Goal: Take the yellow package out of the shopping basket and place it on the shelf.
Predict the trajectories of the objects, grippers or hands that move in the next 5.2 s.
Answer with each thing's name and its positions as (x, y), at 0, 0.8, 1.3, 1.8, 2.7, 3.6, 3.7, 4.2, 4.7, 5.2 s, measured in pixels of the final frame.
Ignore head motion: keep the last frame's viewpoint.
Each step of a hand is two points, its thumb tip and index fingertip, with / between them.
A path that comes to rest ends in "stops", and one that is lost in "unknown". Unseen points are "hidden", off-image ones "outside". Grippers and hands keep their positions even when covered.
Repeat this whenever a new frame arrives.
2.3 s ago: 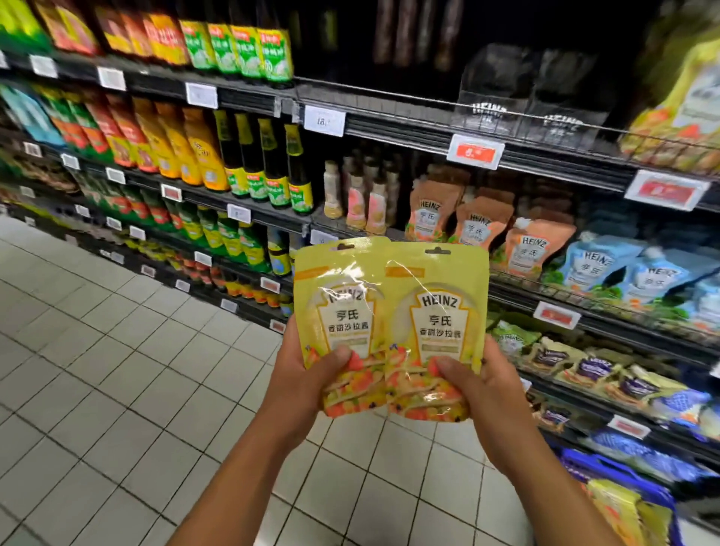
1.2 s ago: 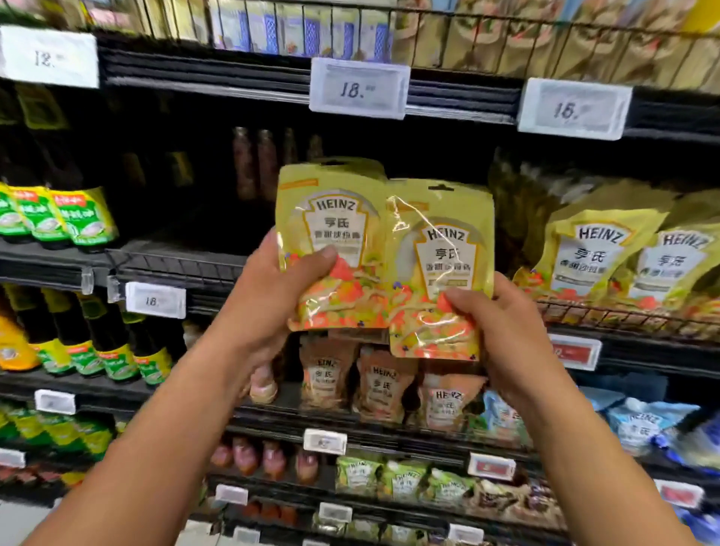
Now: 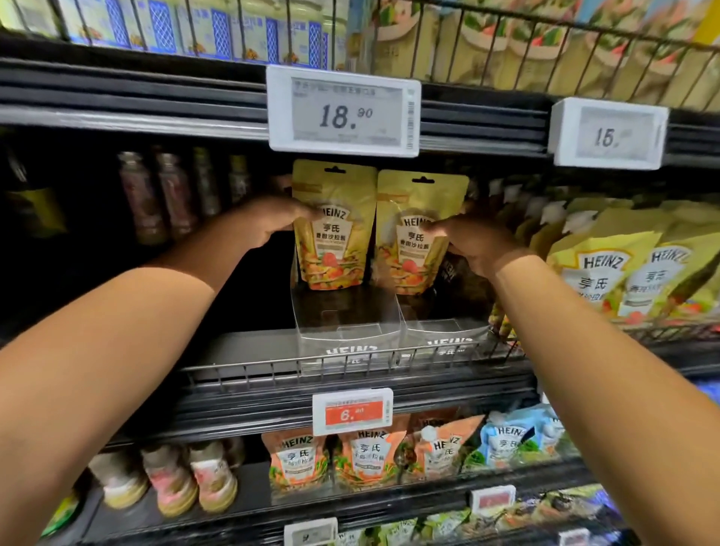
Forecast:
left hand: (326, 223)/(318, 191) (330, 219)/(314, 193) (330, 221)/(309, 179) (491, 315)/(490, 278) outside outside outside outside outside outside
right hand: (412, 227)/(429, 216) (422, 226)/(424, 220) (431, 238)/(440, 228) (517, 305)/(529, 297) outside outside outside outside outside outside

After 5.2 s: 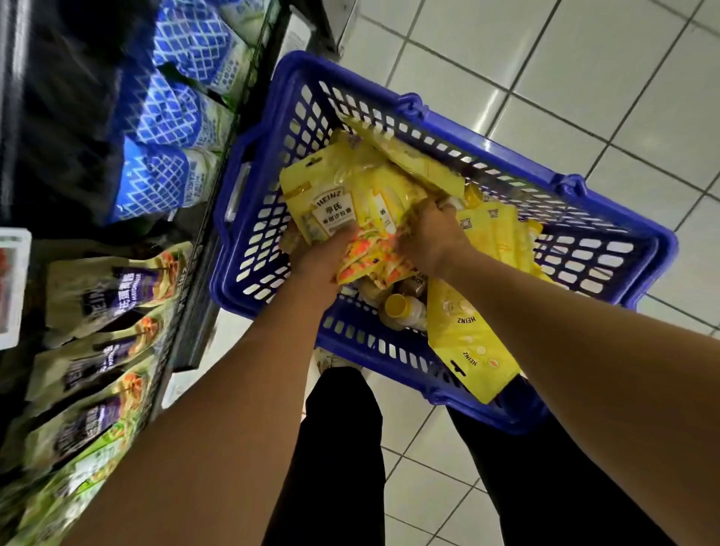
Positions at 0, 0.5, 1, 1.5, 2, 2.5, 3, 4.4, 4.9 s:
yellow Heinz pouch: (326, 205) (362, 248) hidden hidden hidden hidden hidden hidden hidden
yellow Heinz pouch: (382, 220) (442, 265) hidden hidden hidden hidden hidden hidden hidden
left hand: (361, 227)/(338, 225) (385, 267)/(367, 250) unknown
right hand: (393, 238)/(414, 207) (440, 311)/(450, 272) unknown

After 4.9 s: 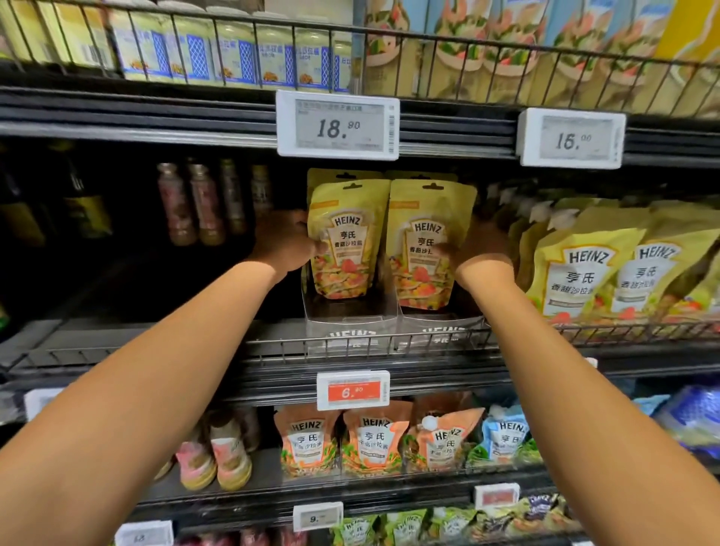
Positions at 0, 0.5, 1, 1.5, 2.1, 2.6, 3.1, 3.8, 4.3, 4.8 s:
yellow Heinz pouch: (347, 239) (344, 236) (342, 235) (341, 234) (368, 245) hidden hidden hidden hidden hidden
yellow Heinz pouch: (426, 244) (427, 238) (424, 234) (423, 231) (423, 228) (423, 228) hidden hidden hidden hidden
left hand: (324, 254)/(320, 231) (323, 242)/(316, 229) (320, 230)/(298, 218) (348, 244)/(347, 239) (481, 282)/(480, 280) outside outside outside outside outside
right hand: (432, 244)/(463, 231) (432, 259)/(445, 241) (386, 310)/(420, 317) (414, 278)/(417, 286) (516, 318)/(518, 314) outside outside outside outside outside

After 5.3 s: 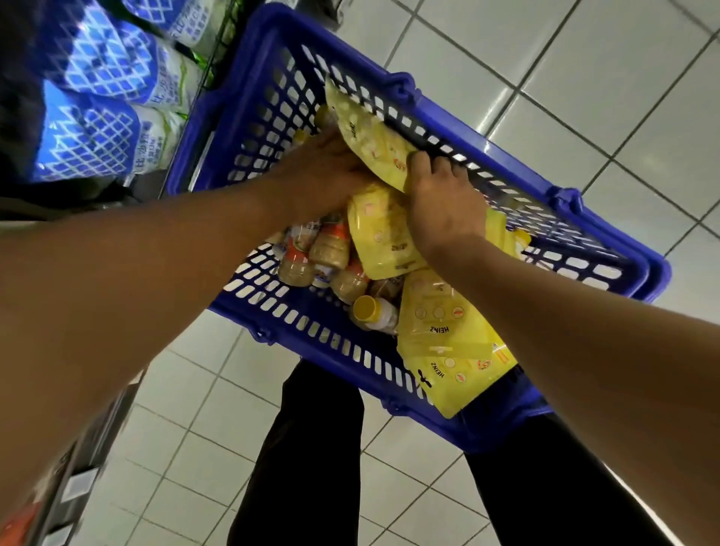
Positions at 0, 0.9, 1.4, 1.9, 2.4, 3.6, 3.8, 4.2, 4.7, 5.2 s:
yellow Heinz pouch: (382, 229) (510, 345) hidden hidden hidden hidden hidden hidden hidden hidden
yellow Heinz pouch: (375, 143) outside hidden hidden hidden hidden hidden hidden hidden hidden
left hand: (358, 200)/(388, 165) (430, 358)/(455, 361) unknown
right hand: (419, 197)/(420, 161) (695, 330)/(665, 300) unknown

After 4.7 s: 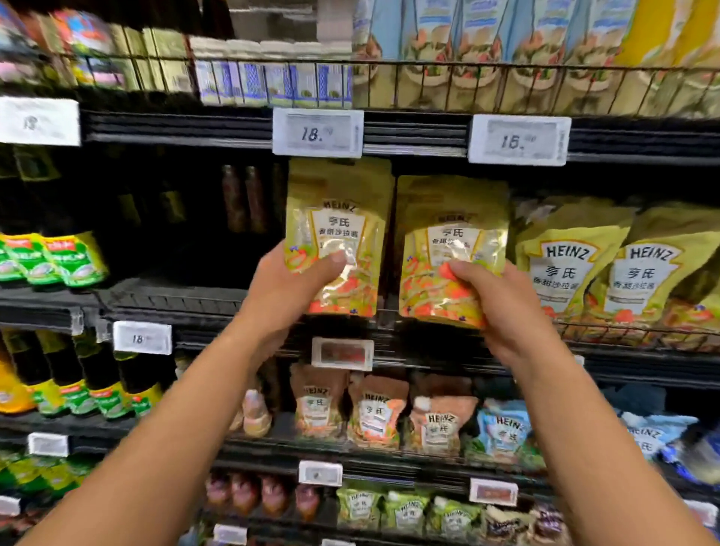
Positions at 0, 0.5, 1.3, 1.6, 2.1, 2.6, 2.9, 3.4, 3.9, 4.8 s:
yellow Heinz pouch: (336, 236) (349, 215) (358, 233) (357, 233) (353, 232) (353, 232) (353, 232) hidden hidden hidden
yellow Heinz pouch: (451, 250) (441, 222) (430, 241) (429, 238) (425, 237) (425, 237) (425, 237) hidden hidden hidden
left hand: (342, 258)/(335, 241) (359, 244)/(349, 225) (355, 248)/(338, 199) (352, 247)/(332, 200) (339, 251)/(314, 211) (420, 292)/(413, 261) (574, 378)/(575, 351) outside outside outside
right hand: (444, 266)/(446, 254) (435, 244)/(442, 238) (441, 248)/(451, 245) (449, 257)/(460, 249) (425, 255)/(444, 252) (444, 290)/(455, 272) (600, 390)/(612, 375) outside outside outside

